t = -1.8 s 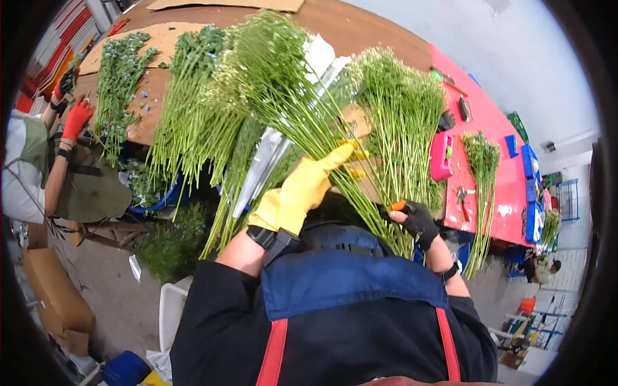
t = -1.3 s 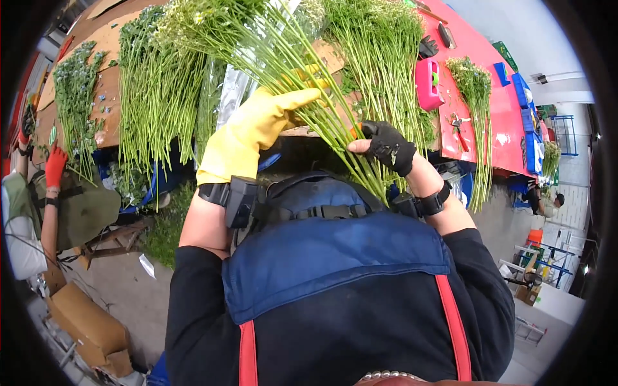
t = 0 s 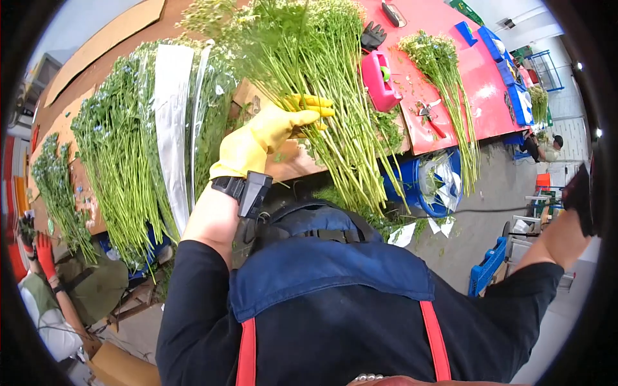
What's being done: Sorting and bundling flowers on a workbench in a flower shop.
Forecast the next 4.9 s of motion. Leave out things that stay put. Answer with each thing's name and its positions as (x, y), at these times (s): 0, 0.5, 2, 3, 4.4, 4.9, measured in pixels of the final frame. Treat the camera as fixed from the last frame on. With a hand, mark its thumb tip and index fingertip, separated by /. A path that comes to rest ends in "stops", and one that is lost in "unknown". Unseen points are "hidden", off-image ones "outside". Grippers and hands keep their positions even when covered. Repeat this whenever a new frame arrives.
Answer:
bunch of daisy and mixed flower stems: (295, 101) (295, 97) (216, 148) (206, 153) (221, 134) (194, 156)
left hand: (315, 114)/(325, 104) (284, 97)/(288, 92) (257, 205)/(263, 171) (233, 148)/(248, 137) (249, 130)/(256, 125) (228, 163)/(247, 152)
right hand: (524, 73)/(520, 60) (493, 92)/(489, 82) (310, 221)/(313, 213) (318, 231)/(320, 219) (381, 134)/(382, 127) (284, 199)/(285, 191)

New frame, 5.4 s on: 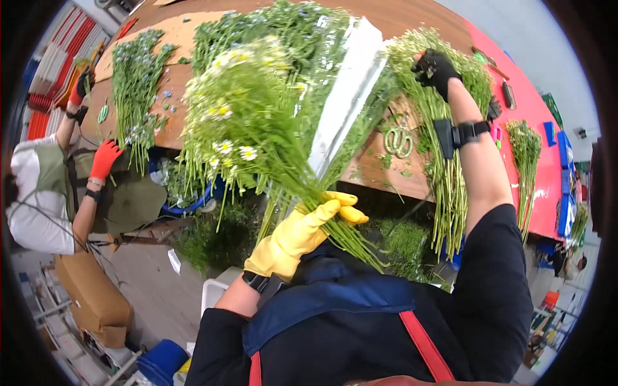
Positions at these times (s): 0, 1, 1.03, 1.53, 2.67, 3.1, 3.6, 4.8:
bunch of daisy and mixed flower stems: (285, 169) (192, 241) (191, 241) (185, 237) (193, 215) (198, 214) (201, 211) (199, 201)
blue flower stem: hidden (273, 79) (272, 77) (250, 77) (171, 185) (186, 189) hidden hidden
left hand: (335, 203)/(352, 201) (204, 235)/(219, 227) (203, 235)/(217, 227) (197, 233)/(213, 224) (224, 223)/(241, 208) (226, 220)/(241, 209) (226, 212)/(244, 201) (231, 208)/(239, 198)
right hand: (411, 64)/(411, 63) (285, 68)/(278, 72) (283, 66)/(278, 72) (257, 56)/(261, 62) (183, 215)/(203, 200) (198, 206)/(204, 196) (209, 197)/(220, 189) (217, 205)/(235, 195)

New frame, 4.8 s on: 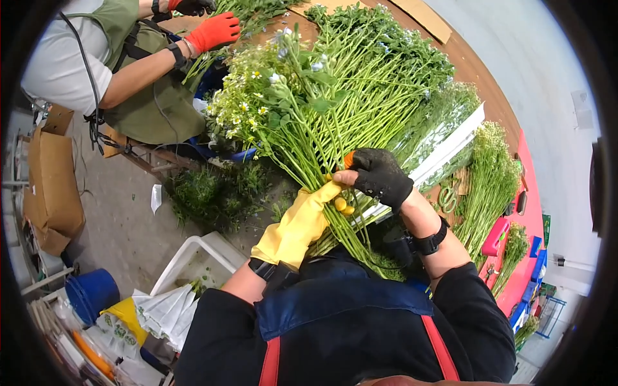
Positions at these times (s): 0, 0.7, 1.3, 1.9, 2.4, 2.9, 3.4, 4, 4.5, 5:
bunch of daisy and mixed flower stems: (304, 159) (300, 154) (279, 167) (267, 174) (304, 157) (371, 172) (457, 212) (496, 252) (508, 246) (502, 243)
blue flower stem: hidden hidden hidden (353, 67) (454, 126) (383, 165) hidden hidden hidden hidden
left hand: (337, 185)/(343, 179) (347, 190)/(356, 188) (317, 187)/(326, 184) (305, 192)/(315, 189) (343, 186)/(355, 184) (399, 212)/(409, 213) (471, 243)/(467, 247) (499, 268)/(491, 269) (506, 273)/(502, 263) (499, 258)/(500, 258)
right hand: (338, 177)/(356, 176) (321, 158)/(335, 161) (362, 87)/(362, 91) (350, 80)/(349, 75) (443, 155)/(437, 155) (398, 230)/(399, 223) (448, 275)/(451, 267) (452, 298)/(473, 282) (471, 292)/(475, 283) (481, 287)/(488, 275)

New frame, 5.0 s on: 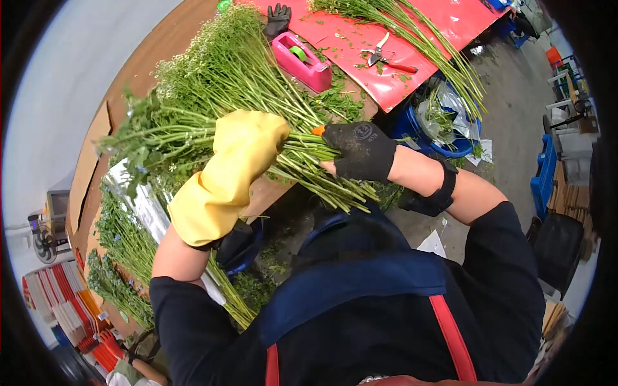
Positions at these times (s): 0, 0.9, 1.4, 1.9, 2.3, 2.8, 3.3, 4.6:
bunch of daisy and mixed flower stems: (237, 143) (369, 51) (322, 55) (318, 70) (311, 76) (332, 51) (340, 55) (423, 32)
left hand: (274, 136)/(277, 129) (329, 105)/(319, 102) (328, 93)/(319, 99) (329, 100)/(316, 106) (330, 97)/(317, 102) (347, 86)/(334, 99) (335, 92)/(323, 93) (385, 90)/(370, 105)
right hand: (331, 170)/(322, 136) (360, 79)/(362, 74) (330, 83)/(332, 77) (307, 69)/(315, 65) (313, 69)/(317, 65) (336, 92)/(333, 82) (335, 94)/(328, 87) (375, 96)/(362, 83)

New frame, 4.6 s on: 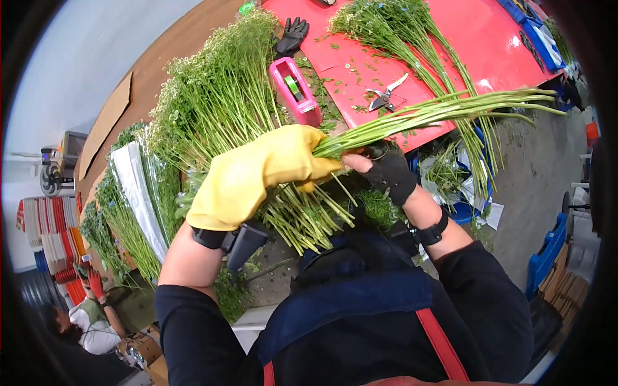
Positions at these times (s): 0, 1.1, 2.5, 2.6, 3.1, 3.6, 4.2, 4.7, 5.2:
bunch of daisy and mixed flower stems: (333, 145) (451, 59) (399, 57) stops
bunch of white daisy stems: hidden hidden hidden hidden (272, 107) (201, 176) (197, 175) (200, 176) (184, 180)
left hand: (345, 165)/(330, 172) (273, 181)/(249, 161) (272, 201)/(282, 208) (253, 201)/(266, 207) (211, 198)/(225, 194) (199, 174)/(213, 167) (202, 164)/(214, 158) (197, 166)/(209, 161) (173, 169)/(190, 161)
right hand: (343, 161)/(338, 141) (482, 88)/(483, 80) (279, 184)/(282, 175) (281, 178)/(284, 166) (288, 156)/(294, 142) (260, 180)/(268, 170) (269, 176)/(268, 167) (243, 200)/(251, 189) (228, 230)/(238, 221)

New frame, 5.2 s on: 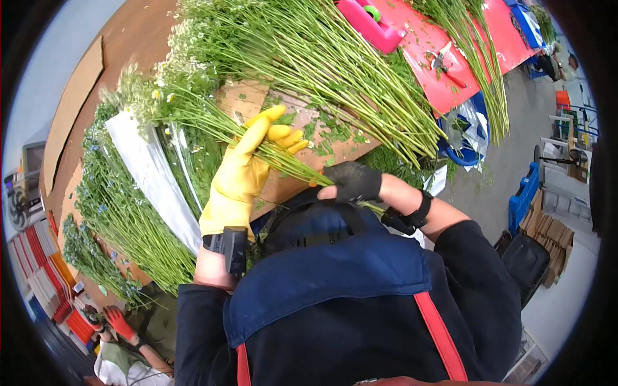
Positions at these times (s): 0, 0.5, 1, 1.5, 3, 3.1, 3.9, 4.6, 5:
bunch of white daisy stems: (251, 143) (226, 141) (237, 116) (243, 105) (242, 116) (247, 111) (234, 128) (237, 142) (232, 135)
leafy green stem: hidden hidden hidden hidden hidden hidden (302, 60) (368, 45) (384, 19)
left hand: (256, 124)/(277, 111) (243, 127)/(260, 116) (253, 100)/(265, 93) (253, 89)/(260, 92) (244, 94)/(250, 83) (249, 88)/(259, 79) (237, 104)/(245, 107) (246, 109)/(261, 99) (253, 110)/(268, 97)
right hand: (320, 197)/(319, 185) (328, 103)/(333, 97) (325, 104)/(329, 94) (311, 124)/(323, 118) (335, 138)/(330, 129) (346, 117)/(342, 112) (306, 80)/(315, 72) (401, 77)/(396, 67) (437, 63)/(434, 56)

